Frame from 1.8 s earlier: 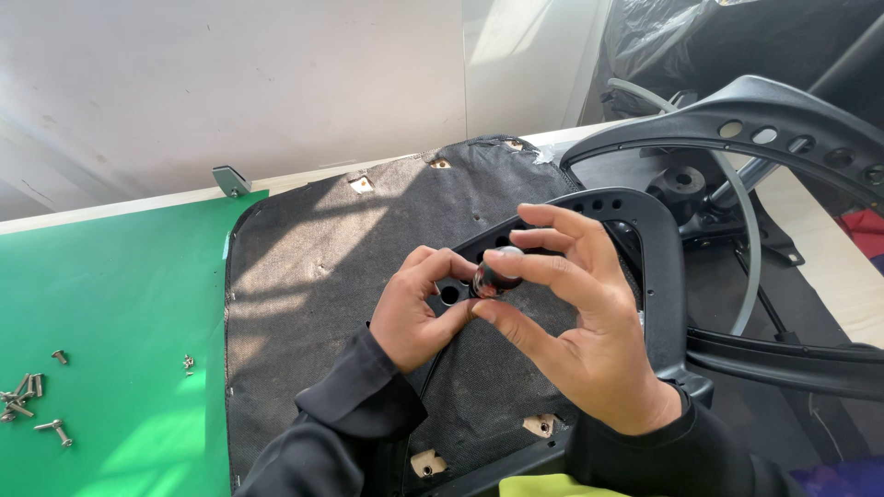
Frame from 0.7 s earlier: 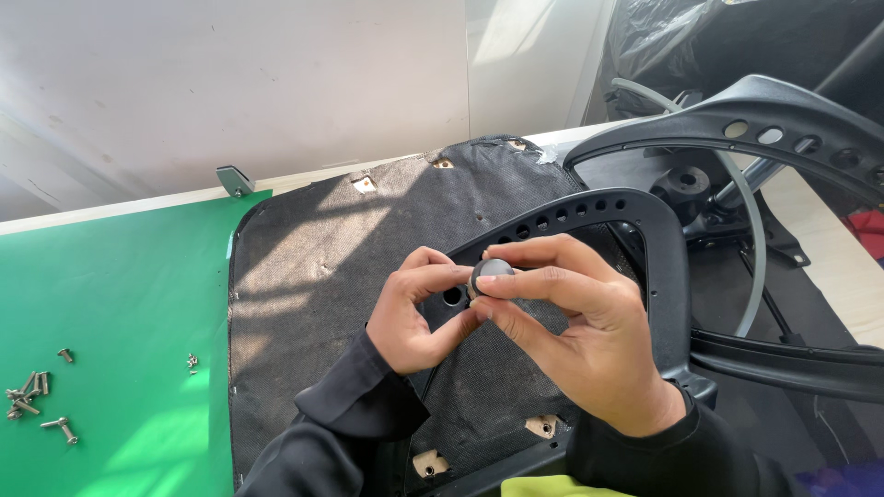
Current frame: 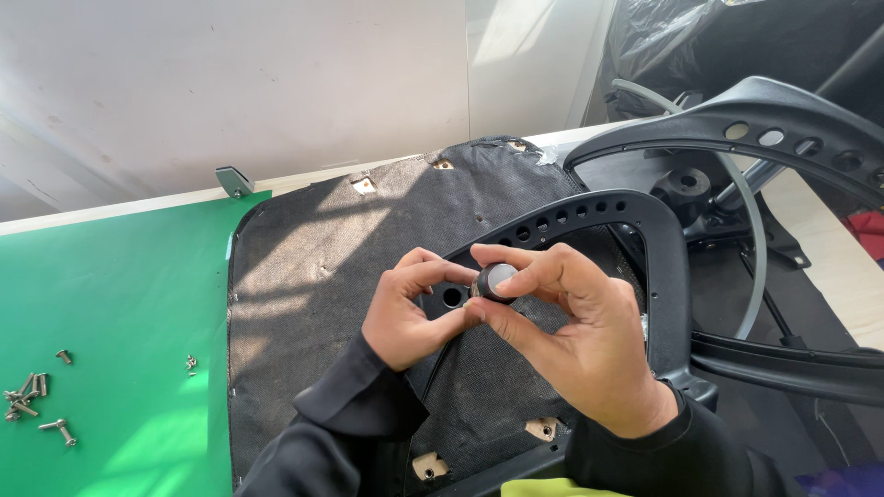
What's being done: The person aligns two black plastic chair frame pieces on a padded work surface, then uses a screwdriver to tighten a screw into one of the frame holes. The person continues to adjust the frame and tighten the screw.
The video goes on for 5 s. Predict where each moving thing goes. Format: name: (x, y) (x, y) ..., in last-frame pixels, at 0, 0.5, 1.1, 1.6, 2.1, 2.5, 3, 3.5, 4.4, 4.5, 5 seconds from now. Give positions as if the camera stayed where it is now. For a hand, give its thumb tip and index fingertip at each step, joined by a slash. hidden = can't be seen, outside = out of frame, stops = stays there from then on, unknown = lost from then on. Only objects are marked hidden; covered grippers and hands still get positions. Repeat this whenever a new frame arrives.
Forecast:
screwdriver with black and red handle: (492, 282) (491, 267) (486, 271) (495, 271) (505, 267) (499, 257) (510, 267) (496, 258) (500, 263) (501, 263) (506, 270)
left hand: (480, 314)/(478, 282) (485, 307)/(481, 270) (483, 310)/(486, 275) (491, 327)/(487, 275) (481, 300)/(484, 266) (482, 298)/(491, 266) (493, 319)/(493, 271) (489, 303)/(492, 265) (485, 306)/(488, 269) stops
right hand: (485, 312)/(506, 296) (492, 294)/(498, 265) (491, 299)/(494, 266) (495, 296)/(504, 272) (503, 287)/(522, 263) (503, 285)/(515, 247) (502, 289)/(529, 265) (508, 281)/(504, 239) (504, 280)/(510, 241) (503, 285)/(513, 244) (510, 287)/(514, 267)

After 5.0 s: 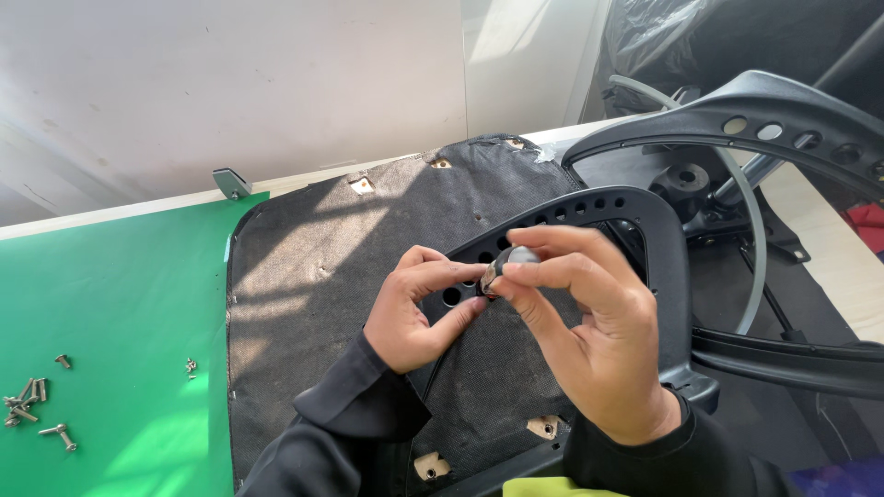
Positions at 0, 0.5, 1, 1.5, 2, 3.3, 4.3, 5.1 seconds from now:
screwdriver with black and red handle: (503, 271) (497, 266) (483, 267) (490, 265) (494, 275) (471, 299) (421, 308) (429, 267)
black plastic chair frame with holes: (532, 220) (530, 219) (530, 222) (528, 220) (528, 221) (522, 229) (508, 239) (513, 239)
left hand: (483, 308)/(487, 273) (481, 308)/(484, 267) (480, 312)/(483, 278) (492, 311)/(487, 263) (480, 310)/(483, 271) (470, 318)/(477, 288) (466, 317)/(483, 289) (449, 296)/(454, 296)
right hand: (507, 288)/(510, 268) (499, 291)/(504, 240) (499, 286)/(485, 238) (494, 285)/(495, 230) (488, 304)/(495, 249) (453, 323)/(457, 300) (402, 359)/(399, 310) (431, 308)/(410, 253)

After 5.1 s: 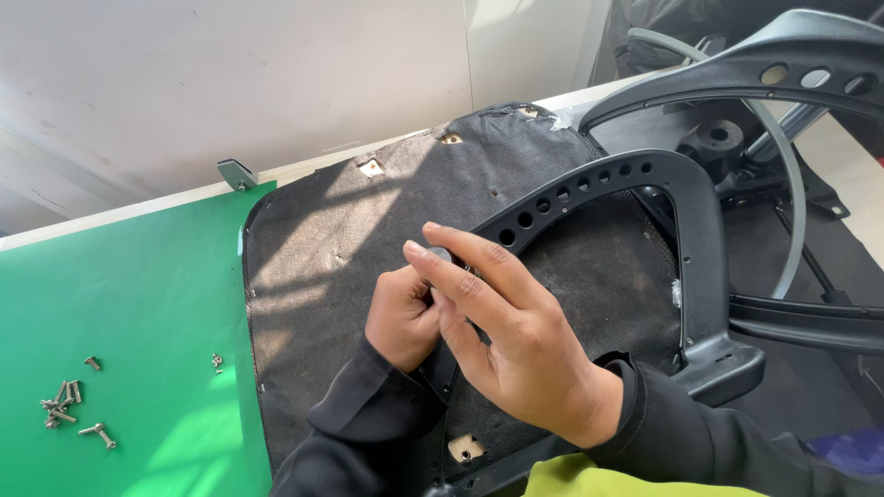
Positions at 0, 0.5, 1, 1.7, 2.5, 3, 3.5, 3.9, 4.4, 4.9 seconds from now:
screwdriver with black and red handle: (438, 260) (422, 315) (462, 280) (466, 274) (497, 279) (492, 256) (488, 250) (489, 240) (471, 246) (485, 240)
black plastic chair frame with holes: (526, 218) (526, 220) (528, 215) (525, 217) (531, 209) (515, 207) (527, 192) stops
left hand: (463, 283)/(468, 283) (484, 303)/(480, 287) (485, 292)/(479, 268) (472, 294)/(477, 275) (489, 294)/(497, 258) (452, 269)/(472, 239) (483, 284)/(493, 253) (485, 277)/(506, 245) (476, 274)/(496, 257) (492, 284)/(485, 253)
right hand: (444, 302)/(417, 247) (437, 331)/(409, 273) (442, 294)/(440, 232) (459, 313)/(431, 264) (519, 300)/(507, 242) (527, 262)/(513, 204) (490, 276)/(484, 217) (508, 248)/(500, 198) (494, 252)/(463, 213) (501, 242)/(488, 210)

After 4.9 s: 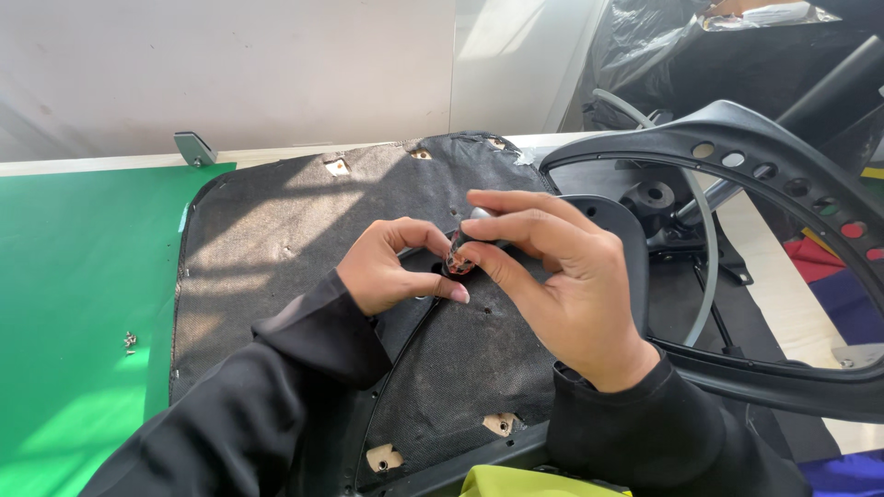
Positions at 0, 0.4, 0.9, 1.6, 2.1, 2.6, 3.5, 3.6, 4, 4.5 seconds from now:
screwdriver with black and red handle: (463, 248) (469, 247) (453, 242) (471, 248) (466, 255) (504, 263) (571, 271) (572, 271) (565, 274) (563, 275)
black plastic chair frame with holes: (506, 217) (508, 218) (503, 220) (501, 218) (510, 221) (511, 222) (508, 235) stops
left hand: (453, 296)/(451, 266) (442, 285)/(461, 264) (443, 288)/(463, 269) (445, 277)/(468, 256) (453, 289)/(475, 264) (449, 302)/(462, 262) (453, 307)/(442, 300) (454, 307)/(441, 300) (454, 301)/(435, 289) (448, 300)/(436, 291)
right hand: (477, 253)/(471, 221) (462, 279)/(467, 214) (449, 277)/(455, 233) (472, 260)/(476, 209) (472, 264)/(466, 229) (510, 262)/(527, 213) (619, 236)/(624, 210) (613, 237)/(619, 207) (602, 237)/(607, 208) (594, 239)/(601, 209)

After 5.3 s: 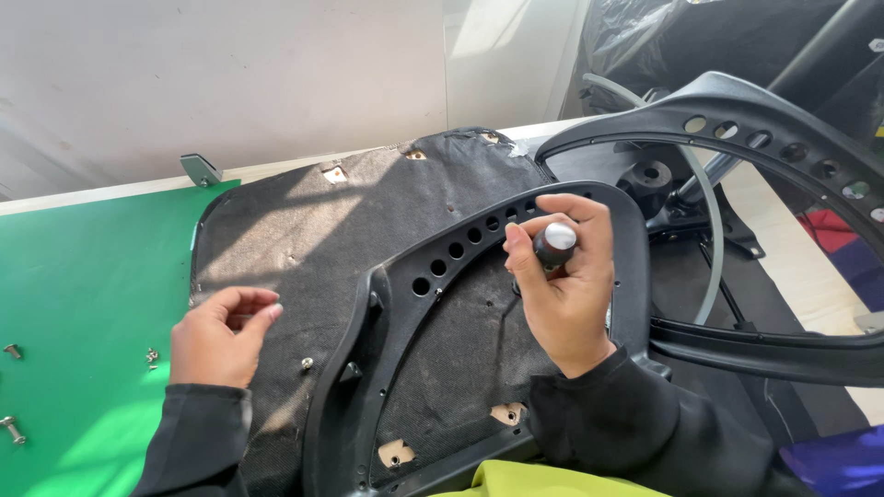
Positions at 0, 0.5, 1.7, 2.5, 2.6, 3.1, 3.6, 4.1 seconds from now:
black plastic chair frame with holes: (475, 235) (474, 234) (497, 223) stops
left hand: (275, 305)/(270, 295) (439, 301)/(424, 274) (450, 287)/(435, 288) (448, 288)/(443, 285) (453, 288)/(447, 283) (293, 278)/(284, 278) (289, 282)/(283, 279) (280, 284)/(275, 279)
right hand: (513, 235)/(541, 209) (521, 236)/(540, 219) (525, 238)/(542, 222) (522, 240)/(542, 224) (523, 239)/(542, 223) (524, 242)/(542, 228) (515, 245)/(533, 231) (518, 242)/(535, 231)

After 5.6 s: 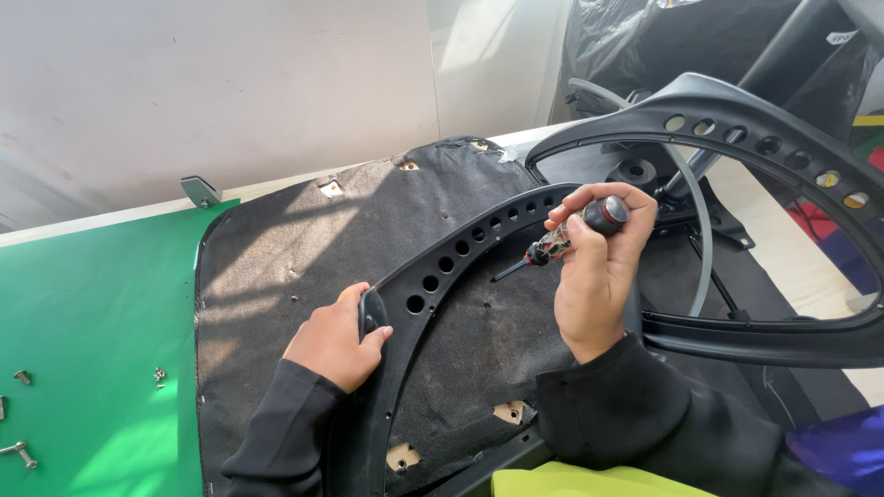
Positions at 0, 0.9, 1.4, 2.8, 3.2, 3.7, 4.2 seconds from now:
screwdriver with black and red handle: (559, 240) (545, 248) (560, 218) (565, 214) (551, 212) (500, 201) (492, 217)
black plastic chair frame with holes: (478, 235) (488, 232) (499, 219) (500, 221) (448, 232) (438, 228) (441, 231)
left hand: (385, 331)/(360, 287) (483, 292)/(461, 232) (490, 271)/(481, 257) (485, 265)/(467, 213) (439, 277)/(415, 231) (459, 263)/(415, 217) (454, 272)/(411, 205)
right hand: (577, 223)/(598, 193) (576, 216)/(593, 191) (583, 186)/(602, 171) (564, 201)/(602, 188) (558, 192)/(596, 177) (510, 185)/(544, 161) (490, 210)/(523, 185)

